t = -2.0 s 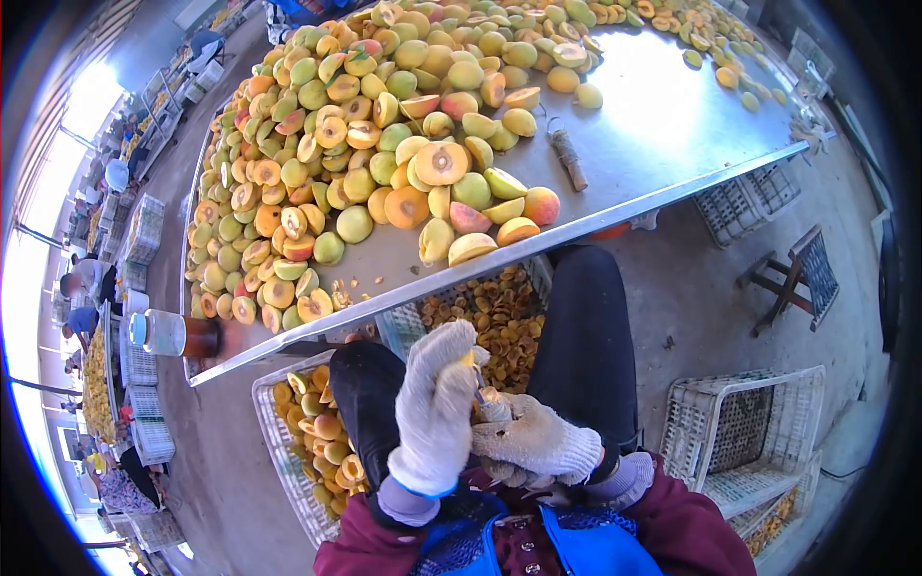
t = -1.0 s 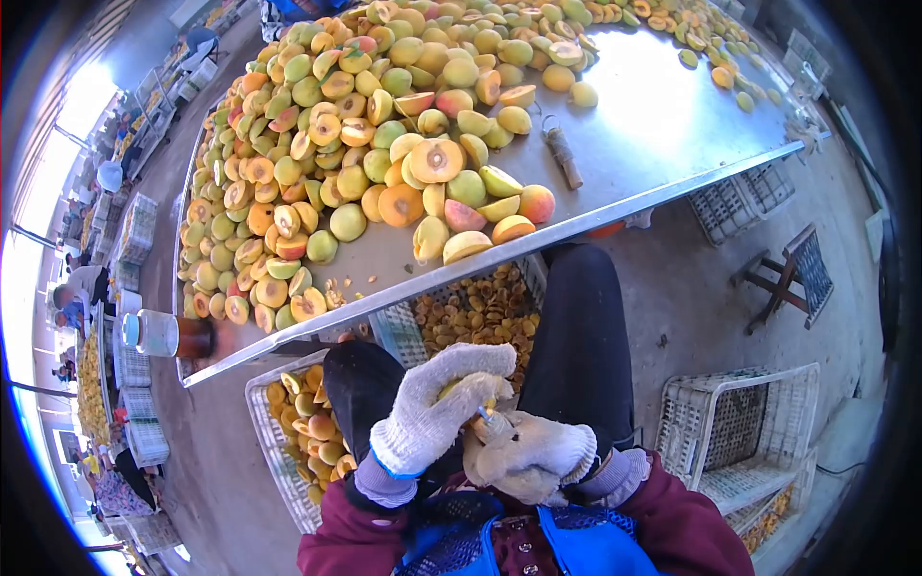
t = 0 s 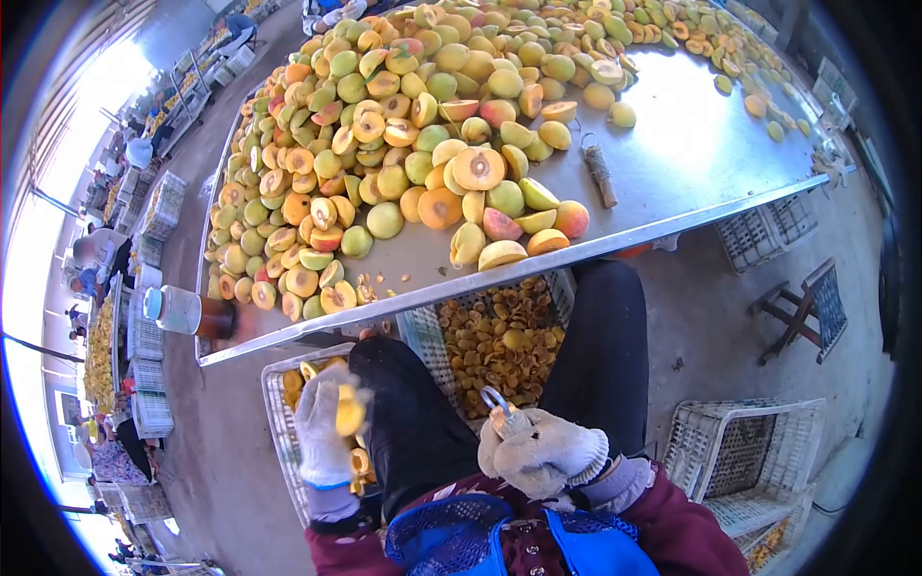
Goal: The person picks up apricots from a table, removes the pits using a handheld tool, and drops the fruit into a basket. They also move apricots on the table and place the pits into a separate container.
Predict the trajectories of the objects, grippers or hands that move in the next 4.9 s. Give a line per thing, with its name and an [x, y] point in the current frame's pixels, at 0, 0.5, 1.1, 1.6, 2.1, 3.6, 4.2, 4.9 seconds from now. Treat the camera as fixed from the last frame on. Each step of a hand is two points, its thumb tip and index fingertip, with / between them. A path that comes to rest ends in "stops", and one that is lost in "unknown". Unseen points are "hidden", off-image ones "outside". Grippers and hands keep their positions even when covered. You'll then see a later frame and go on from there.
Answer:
pitting tool with pale wrapped handle: [501, 413] [477, 406] [503, 380] [507, 386] [510, 399] [506, 416] [505, 405] [517, 387]
yellow-green apricot half: [467, 246] [467, 246] [441, 254] [495, 354] [507, 373] [516, 396] hidden hidden
yellow apricot half: [501, 255] [501, 255] [501, 255] [501, 255] [501, 255] [501, 255] [501, 255] [479, 284]
left hand: [325, 387]/[340, 375] [463, 391]/[464, 375] [401, 242]/[435, 230] [452, 323]/[504, 325] [473, 362]/[501, 336] [488, 361]/[524, 353] [354, 371]/[347, 353] [463, 274]/[473, 253]
right hand: [497, 462]/[491, 465] [474, 422]/[487, 401] [492, 405]/[497, 380] [494, 412]/[514, 389] [494, 422]/[523, 407] [523, 434]/[509, 467] [517, 429]/[509, 456] [508, 414]/[506, 428]

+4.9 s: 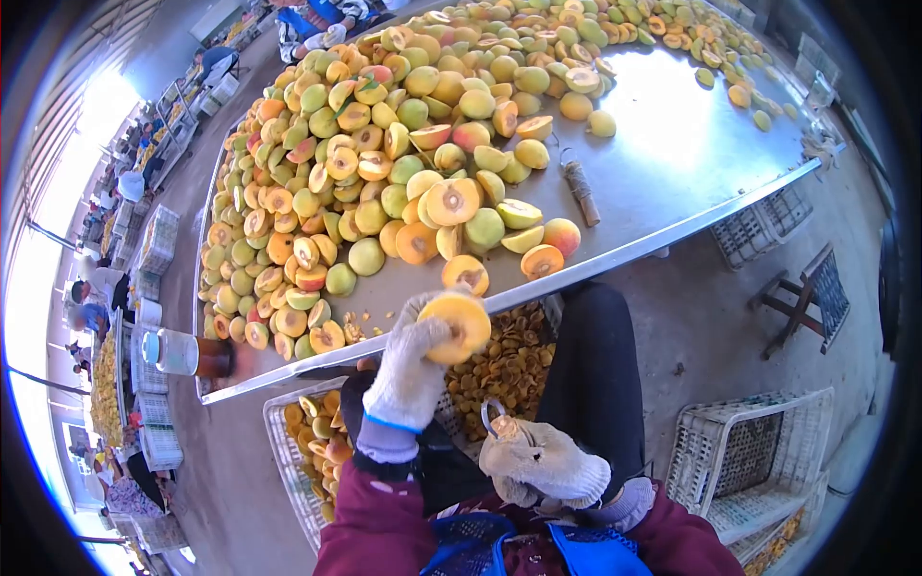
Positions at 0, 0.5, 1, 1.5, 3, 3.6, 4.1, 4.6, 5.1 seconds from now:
pitting tool with pale wrapped handle: [501, 423] [497, 423] [495, 437] [498, 436] [435, 246] stops
pitting tool with dark gray handle: [581, 192] [581, 192] [581, 192] [581, 192] [522, 302] [462, 442] [458, 467] [460, 473] [478, 484]
yellow apricot half: [454, 327] [479, 409] [495, 415] [482, 412] [416, 392] [428, 430] [419, 447] [424, 457] [447, 457]
left hand: [435, 319]/[448, 293] [441, 382]/[476, 363] [483, 382]/[508, 381] [482, 432]/[475, 374] [373, 368]/[416, 349] [390, 427]/[420, 373] [370, 430]/[416, 393] [367, 443]/[419, 402] [413, 437]/[447, 400]
right hand: [488, 455]/[489, 466] [477, 453]/[497, 433] [478, 465]/[492, 452] [477, 464]/[488, 468] [555, 324]/[540, 290] [474, 468]/[472, 417] [456, 489]/[473, 451] [453, 491]/[477, 462] [454, 500]/[467, 499]

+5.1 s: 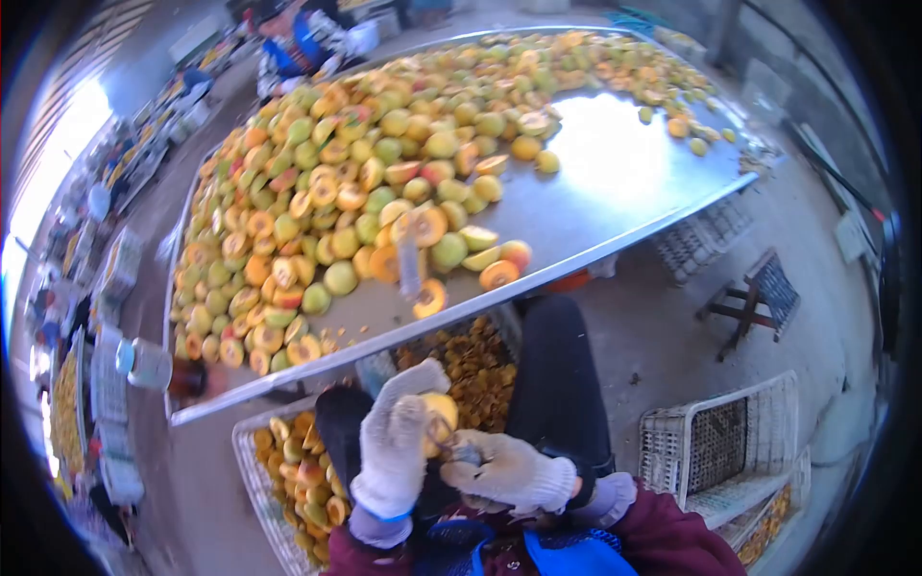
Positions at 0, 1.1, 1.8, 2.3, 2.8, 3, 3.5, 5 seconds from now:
pitting tool with dark gray handle: [464, 452] [448, 448] [476, 418] [446, 445] [457, 457] [470, 452] [485, 444] [458, 427]
yellow apricot half: [436, 422] [415, 423] [432, 433] [414, 422] [426, 428] [443, 415] [460, 408] hidden
left hand: [408, 398]/[430, 376] [366, 417]/[399, 378] [437, 433]/[422, 387] [374, 409]/[396, 386] [400, 434]/[400, 395] [447, 440]/[432, 398] [469, 409]/[467, 376] [447, 392]/[446, 371]
right hand: [443, 473]/[454, 475] [437, 469]/[457, 445] [457, 441]/[470, 424] [435, 463]/[455, 445] [433, 477]/[440, 469] [447, 478]/[458, 490] [464, 473]/[473, 493] [445, 450]/[457, 452]

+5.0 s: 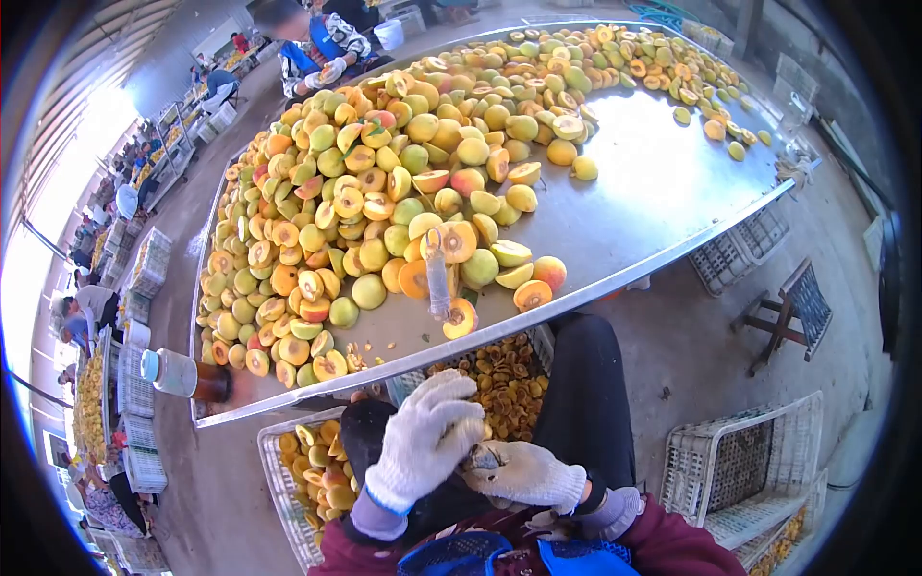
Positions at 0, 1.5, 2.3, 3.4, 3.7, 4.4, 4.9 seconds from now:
pitting tool with dark gray handle: [481, 459] [518, 439] [511, 459] [515, 475] [505, 467] [484, 455] [503, 448]
large orange apricot half: [452, 242] [487, 403] [491, 432] [499, 439] [504, 442] [353, 453] hidden
left hand: [472, 426]/[472, 404] [452, 403]/[471, 357] [473, 400]/[491, 387] [530, 447]/[522, 408] [470, 421]/[504, 400] [334, 432]/[339, 419] [479, 317]/[444, 313]
right hand: [467, 479]/[480, 479] [497, 460]/[498, 445] [487, 478]/[500, 463] [514, 490]/[522, 515] [515, 495]/[506, 520] [489, 497]/[496, 507] [488, 475]/[494, 474]

